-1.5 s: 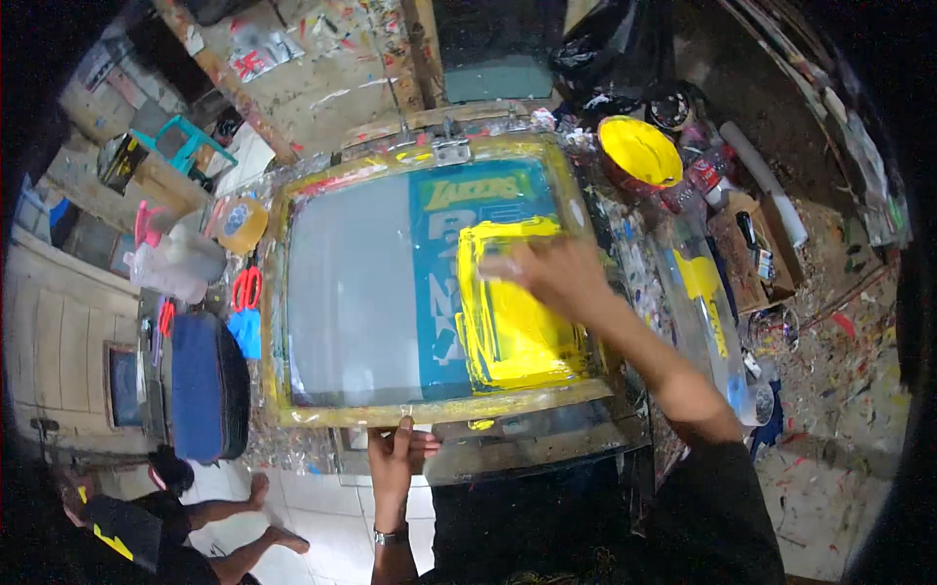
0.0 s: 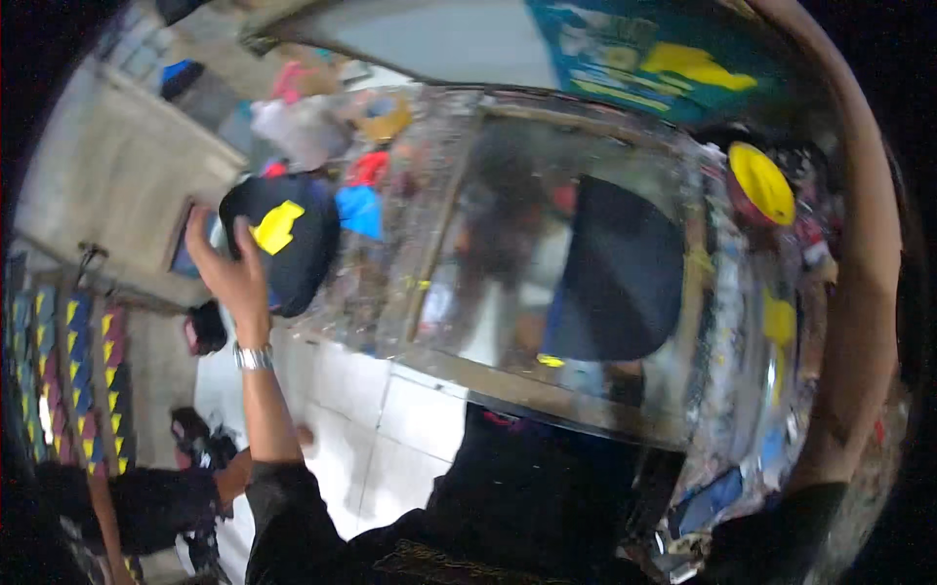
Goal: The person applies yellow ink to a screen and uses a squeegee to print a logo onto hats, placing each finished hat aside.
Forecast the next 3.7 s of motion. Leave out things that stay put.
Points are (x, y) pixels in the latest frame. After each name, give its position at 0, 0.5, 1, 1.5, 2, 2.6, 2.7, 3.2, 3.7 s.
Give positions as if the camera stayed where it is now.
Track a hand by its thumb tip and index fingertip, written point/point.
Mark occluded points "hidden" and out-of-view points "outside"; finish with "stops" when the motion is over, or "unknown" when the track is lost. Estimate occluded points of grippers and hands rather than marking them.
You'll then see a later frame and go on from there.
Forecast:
wooden screen printing frame: hidden hidden (655, 138) (549, 219) (548, 218) (554, 218) stops
small squeegee: hidden hidden hidden (599, 324) (611, 314) (610, 340) (608, 331) stops
black hat panel: (278, 237) (297, 226) stops
black hat panel: (618, 273) (630, 274) (652, 301) hidden hidden hidden hidden hidden hidden
left hand: (263, 226)/(230, 209) (572, 360)/(581, 315) (526, 280)/(502, 214) (485, 325)/(480, 334) (486, 330)/(478, 339) (482, 325)/(482, 330) (472, 322)/(474, 326) (465, 308)/(467, 318) (467, 303)/(471, 318)

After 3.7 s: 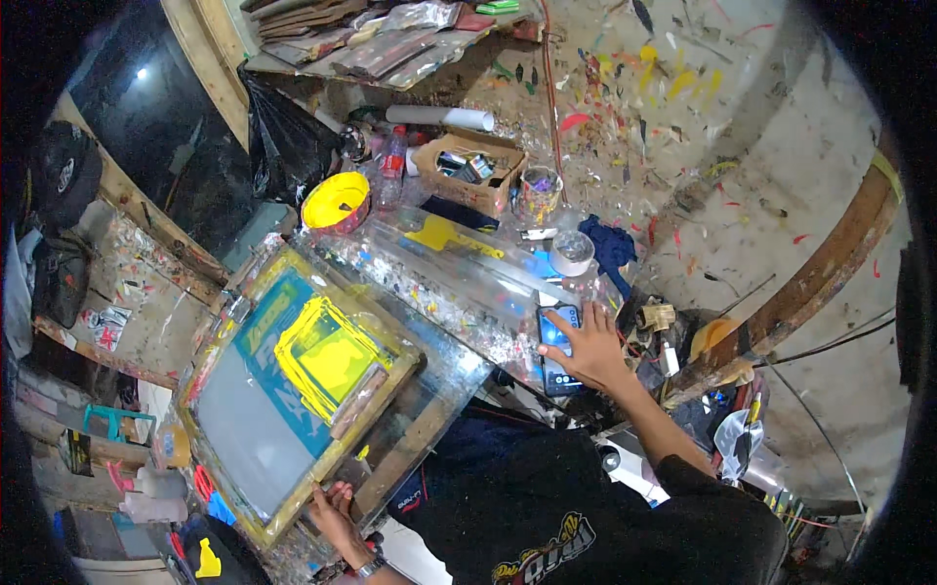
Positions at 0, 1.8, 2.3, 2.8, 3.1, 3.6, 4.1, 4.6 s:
wooden screen printing frame: (286, 392) hidden hidden (159, 313) (154, 318) (145, 334) (271, 396) (277, 404)
small squeegee: (357, 401) hidden hidden hidden hidden (145, 209) (355, 376) (342, 361)
black hat panel: hidden (322, 477) (313, 472) (210, 542) (211, 583) stops
black hat panel: hidden (310, 375) (310, 375) (310, 375) (326, 366) (320, 372) hidden hidden
left hand: (311, 484)/(329, 487) (328, 526)/(304, 530) (306, 523)/(298, 527) (171, 540)/(158, 540) (385, 433)/(355, 409) (374, 438)/(341, 412) (319, 488)/(327, 490) (334, 491)/(342, 493)

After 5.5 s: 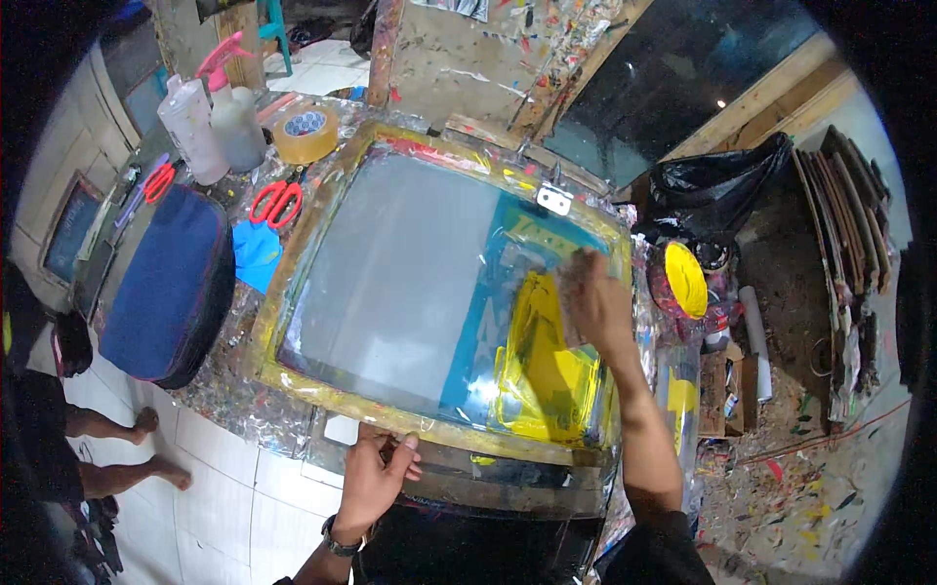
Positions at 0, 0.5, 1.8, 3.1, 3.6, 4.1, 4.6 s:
wooden screen printing frame: (451, 292) (470, 294) (472, 293) (671, 184) (570, 105) (607, 117) (665, 141)
small squeegee: (575, 300) (550, 389) (546, 367) (753, 150) (768, 104) hidden hidden
black hat panel: hidden hidden hidden (538, 365) (228, 366) hidden hidden
left hand: (411, 438)/(397, 427) (403, 428)/(396, 432) (394, 425)/(381, 422) (471, 432)/(428, 393) (150, 387)/(150, 381) (491, 454)/(509, 410) (489, 451)/(502, 415)
right hand: (572, 275)/(587, 260) (548, 398)/(565, 392) (546, 369)/(563, 361) (764, 161)/(760, 181) (776, 104)/(791, 107) unknown

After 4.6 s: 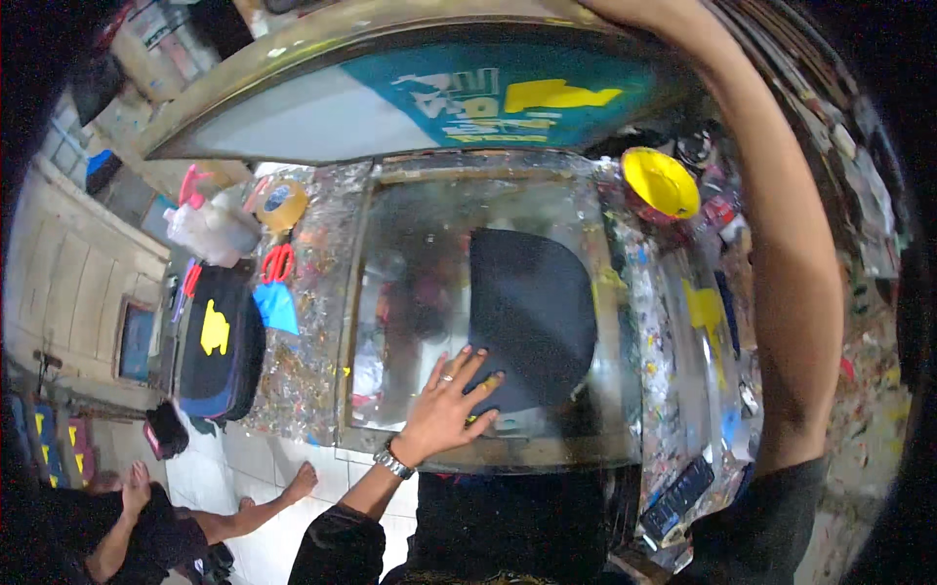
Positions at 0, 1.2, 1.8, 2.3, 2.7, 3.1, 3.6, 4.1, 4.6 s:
wooden screen printing frame: (417, 91) (441, 278) (441, 284) (444, 278) (441, 279) (450, 276) (451, 278) (444, 281) (444, 281)
small squeegee: hidden (521, 270) (547, 331) (541, 343) (519, 351) (526, 225) (520, 258) (523, 377) (530, 374)
left hand: (494, 413)/(499, 377) (398, 403)/(398, 404) (403, 406)/(402, 407) (399, 396)/(407, 405) (397, 402)/(400, 404) (398, 402)/(400, 405) (393, 402)/(401, 411) (408, 412)/(409, 424) (498, 319)/(531, 304)
right hand: outside (527, 288)/(533, 268) (542, 337)/(567, 329) (518, 343)/(529, 329) (537, 358)/(530, 341) (518, 237)/(527, 218) (514, 273)/(527, 261) (543, 388)/(547, 381) (540, 395)/(540, 383)

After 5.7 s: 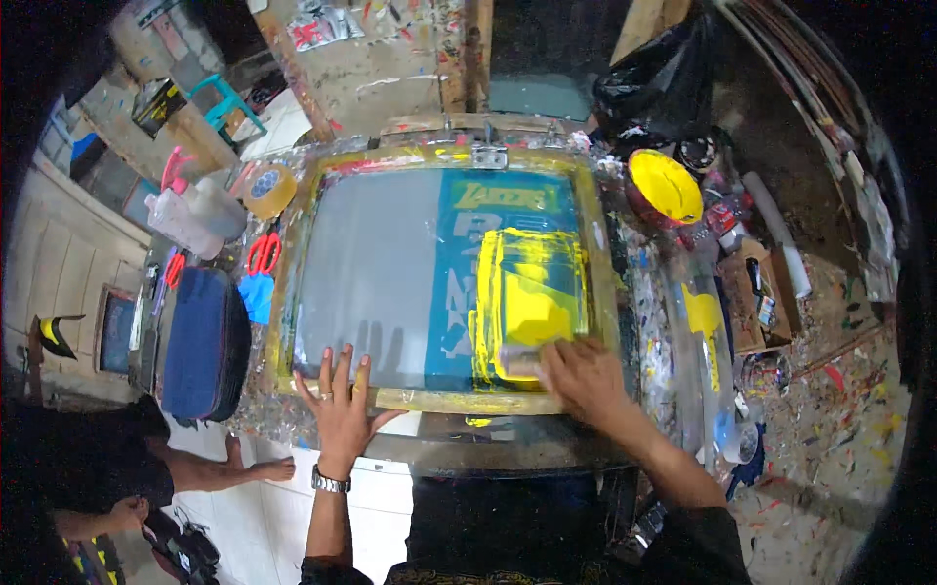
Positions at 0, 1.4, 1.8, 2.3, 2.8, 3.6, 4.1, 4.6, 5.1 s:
wooden screen printing frame: (439, 275) (415, 92) (417, 63) (436, 90) (439, 268) (447, 268) (443, 267) (447, 271) (411, 186)
small squeegee: (527, 363) hidden hidden outside (529, 342) (527, 225) (522, 292) (529, 378) (588, 118)
black hat panel: hidden (525, 324) (532, 318) (539, 326) hidden hidden hidden hidden (196, 322)
left hand: (400, 412)/(367, 359) (152, 381)/(134, 387) (497, 412)/(499, 363) (494, 408)/(495, 355) (385, 394)/(382, 392) (399, 398)/(389, 399) (394, 395)/(391, 401) (392, 395)/(393, 399) (453, 330)/(400, 297)
right hand: (541, 364)/(552, 352) outside outside outside/(620, 9) (529, 352)/(543, 329) (528, 244)/(541, 231) (534, 298)/(539, 283) (545, 387)/(548, 370) (574, 136)/(650, 128)

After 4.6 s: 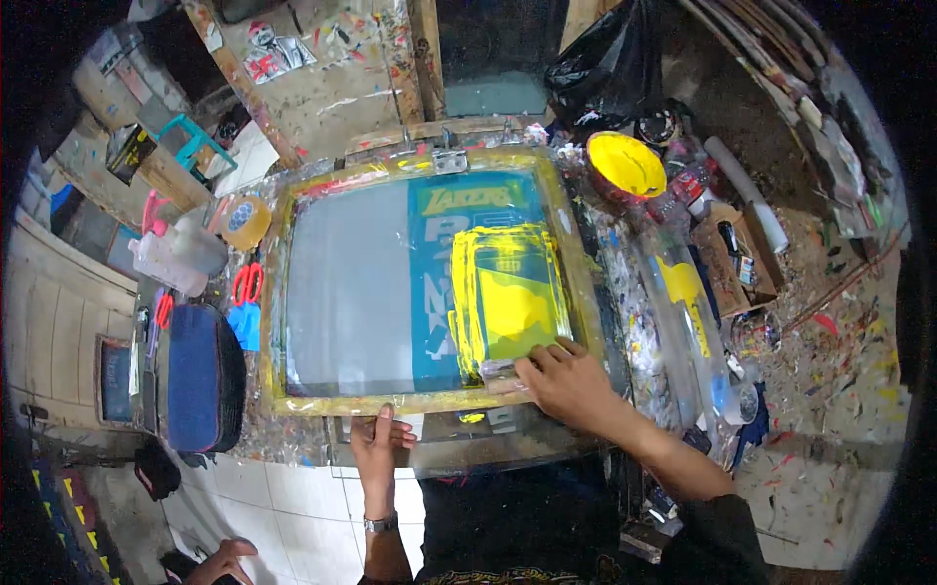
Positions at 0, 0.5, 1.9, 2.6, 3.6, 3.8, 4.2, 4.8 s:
wooden screen printing frame: (420, 281) (367, 213) (369, 102) (382, 75) (364, 106) (359, 99) (348, 152) (415, 277)
small squeegee: (509, 371) (512, 115) hidden hidden hidden hidden (486, 53) (504, 354)
blue hat panel: hidden hidden (330, 351) (461, 335) (510, 314) (509, 318) (505, 329) hidden
left hand: (382, 407)/(384, 411) (426, 335)/(372, 311) (362, 422)/(351, 402) (503, 351)/(500, 339) (469, 359)/(463, 312) unknown
right hand: (527, 378)/(527, 362) (498, 135)/(576, 112) outside outside outside outside (457, 57)/(542, 46) (508, 348)/(512, 329)

